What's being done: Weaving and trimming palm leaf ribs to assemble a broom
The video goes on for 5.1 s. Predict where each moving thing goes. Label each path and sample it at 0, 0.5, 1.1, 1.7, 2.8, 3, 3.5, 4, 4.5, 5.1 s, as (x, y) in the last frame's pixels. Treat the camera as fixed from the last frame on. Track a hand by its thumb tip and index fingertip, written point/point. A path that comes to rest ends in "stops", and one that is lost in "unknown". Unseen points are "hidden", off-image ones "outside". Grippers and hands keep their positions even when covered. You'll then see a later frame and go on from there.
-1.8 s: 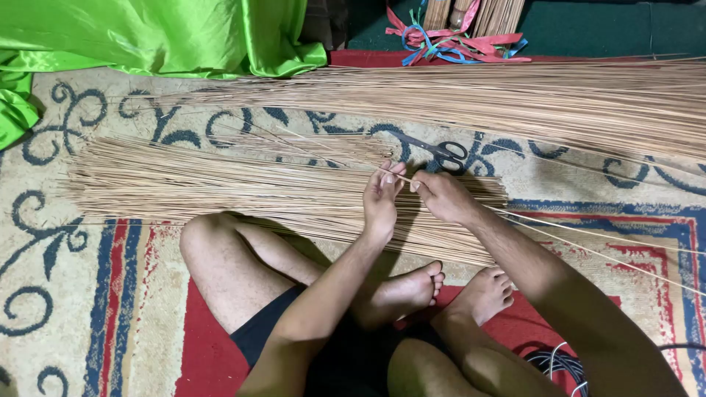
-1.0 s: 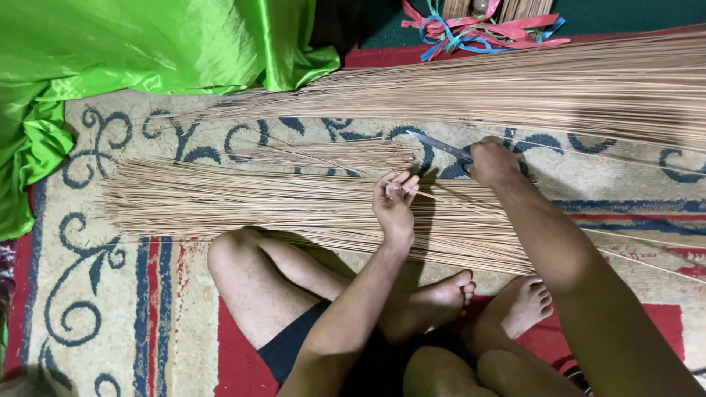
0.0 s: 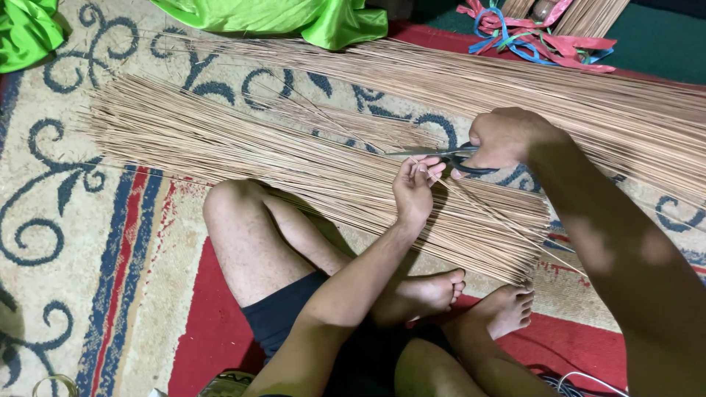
black-handled scissors: (443, 154) (440, 155) (435, 160) (481, 148) stops
small bunch of thin palm ribs: (529, 234) (526, 231) (526, 236) (532, 240) (580, 236) (561, 216) (526, 212) (461, 188) (383, 171) (361, 183)
left hand: (421, 165)/(425, 156) (421, 166)/(426, 157) (416, 172)/(421, 162) (412, 173)/(415, 162) (427, 192)/(435, 189) (392, 176)/(395, 175) (429, 195)/(440, 192) (419, 194)/(421, 191) (400, 182)/(394, 180) (402, 204)/(413, 203)
right hand: (465, 171)/(480, 160) (460, 169)/(469, 155) (446, 171)/(459, 154) (509, 161)/(511, 156) (471, 205)/(467, 204) (500, 207)/(497, 206) (476, 206)/(475, 206) (490, 205)/(490, 202) (507, 204)/(507, 198) (497, 223)/(495, 219)

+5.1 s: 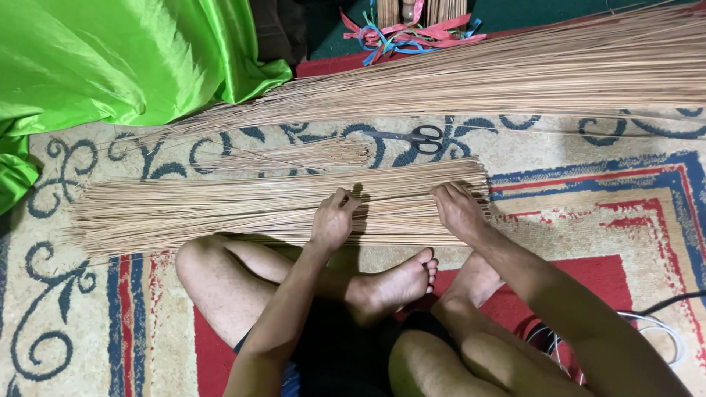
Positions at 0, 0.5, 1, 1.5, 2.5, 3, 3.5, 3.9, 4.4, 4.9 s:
left hand: (347, 210)/(357, 206) (369, 204)/(367, 202) (367, 210)/(365, 202) (277, 226)/(268, 213) (294, 228)/(310, 195) (292, 233)/(324, 180) (249, 174)/(240, 144) (284, 197)/(281, 180) (306, 183)/(301, 170) (311, 181)/(308, 167)
right hand: (433, 196)/(431, 193) (443, 195)/(444, 195) (454, 203)/(453, 196) (489, 173)/(498, 153) (331, 214)/(322, 193) (336, 198)/(332, 186) (354, 222)/(330, 187) (348, 244)/(331, 185) (337, 245)/(323, 184) (393, 133)/(395, 127)

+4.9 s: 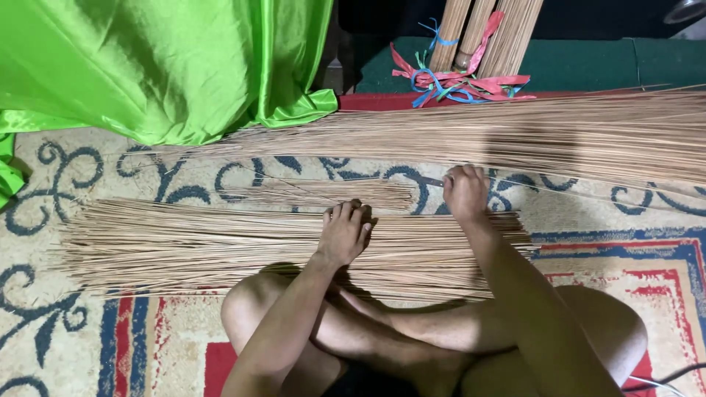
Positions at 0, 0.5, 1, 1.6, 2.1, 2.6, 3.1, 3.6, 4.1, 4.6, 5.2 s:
single long palm rib: hidden hidden (539, 185) (598, 252) (604, 280) (493, 266) (421, 265) (418, 269) (418, 273) (420, 269) (420, 264)
left hand: (369, 227)/(363, 211) (370, 227)/(367, 214) (370, 226)/(365, 214) (421, 233)/(424, 199) (474, 245)/(471, 247) (407, 267)/(409, 261) (395, 269)/(398, 266) (392, 276)/(395, 272) (386, 274)/(394, 264) (401, 269)/(403, 263) (390, 267)/(391, 264)
right hand: (445, 182)/(449, 176) (447, 171)/(446, 169) (478, 180)/(473, 175) (514, 235)/(511, 227) (504, 244)/(498, 237) (446, 266)/(444, 262) (451, 276)/(450, 275) (446, 280)/(447, 280) (448, 282)/(448, 279) (449, 279)/(444, 273) (445, 271)/(441, 264)

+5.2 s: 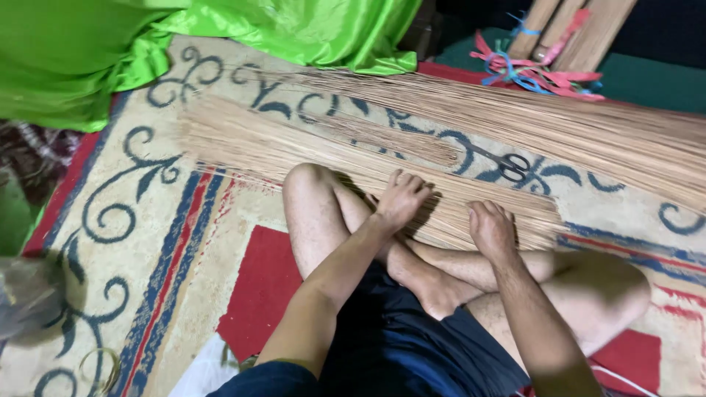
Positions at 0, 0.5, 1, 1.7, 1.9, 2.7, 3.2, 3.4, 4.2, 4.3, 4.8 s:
few thin palm ribs: hidden hidden (411, 179) (423, 169) (418, 168) (417, 171) (420, 170) (415, 170) (432, 194) (451, 203) (472, 210)
left hand: (423, 196)/(424, 194) (419, 194)/(422, 194) (422, 189)/(428, 189) (431, 179)/(435, 179) (426, 181)/(432, 180) (432, 184)/(436, 184) (439, 180)/(436, 185) (438, 181)/(438, 184) (428, 199)/(430, 202) (435, 204)/(438, 205) (435, 203)/(434, 204)
right hand: (471, 212)/(468, 207) (494, 218)/(491, 212) (562, 232)/(562, 225) (569, 202)/(574, 197) (563, 202)/(570, 202) (561, 205)/(572, 201) (557, 204)/(576, 202) (559, 207)/(593, 205) (493, 224)/(491, 217) (478, 220)/(477, 217) (488, 219)/(487, 214)

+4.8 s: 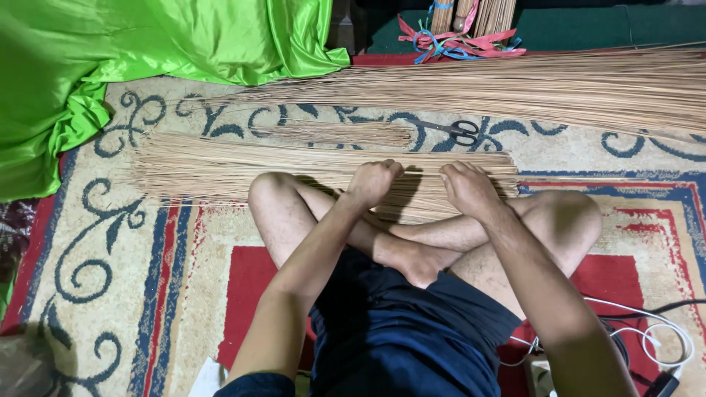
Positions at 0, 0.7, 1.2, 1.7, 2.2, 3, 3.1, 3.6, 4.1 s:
few thin palm ribs: (428, 174) (503, 169) (493, 205) (496, 232) (490, 229) (534, 244) (532, 245) (574, 212) (546, 179)
left hand: (393, 176)/(393, 177) (401, 175)/(403, 174) (397, 202)/(398, 200) (402, 218)/(400, 217) (398, 220)/(393, 220) (394, 219)/(388, 218) (394, 219)/(390, 218) (394, 208)/(395, 203) (382, 149)/(386, 140)
right hand: (445, 179)/(443, 175) (449, 171)/(447, 168) (458, 209)/(458, 207) (445, 226)/(449, 226) (444, 227)/(441, 223) (439, 229)/(434, 228) (433, 228)/(427, 226) (445, 185)/(437, 183) (414, 152)/(410, 153)

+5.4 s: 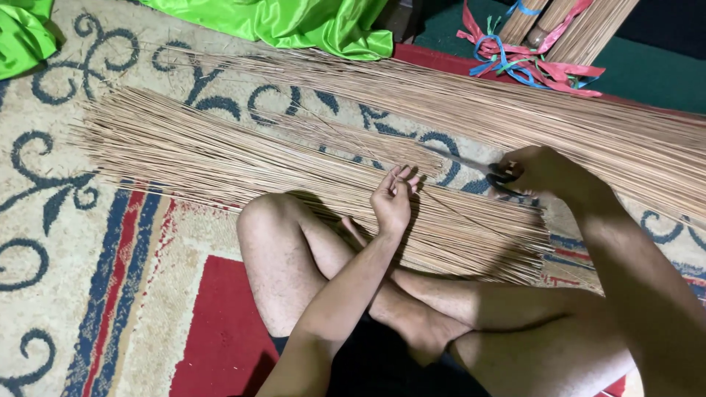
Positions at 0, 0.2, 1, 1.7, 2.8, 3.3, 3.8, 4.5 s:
black-handled scissors: (483, 169) (456, 168) (431, 163) (429, 165) (489, 169) stops
few thin palm ribs: (518, 233) (516, 233) (513, 232) (512, 238) (547, 249) (563, 262) (565, 261) (492, 234)
left hand: (404, 181)/(402, 167) (403, 180)/(402, 166) (406, 180)/(407, 166) (408, 182)/(410, 169) (393, 179)/(393, 170) (388, 184)/(403, 190) (429, 225)/(431, 223) (438, 227)/(443, 221)
right hand: (496, 194)/(498, 184) (465, 201)/(474, 182) (441, 178)/(456, 173) (444, 177)/(455, 173) (468, 215)/(460, 214) (471, 226)/(468, 222) (476, 240)/(474, 236) (466, 234)/(465, 230)

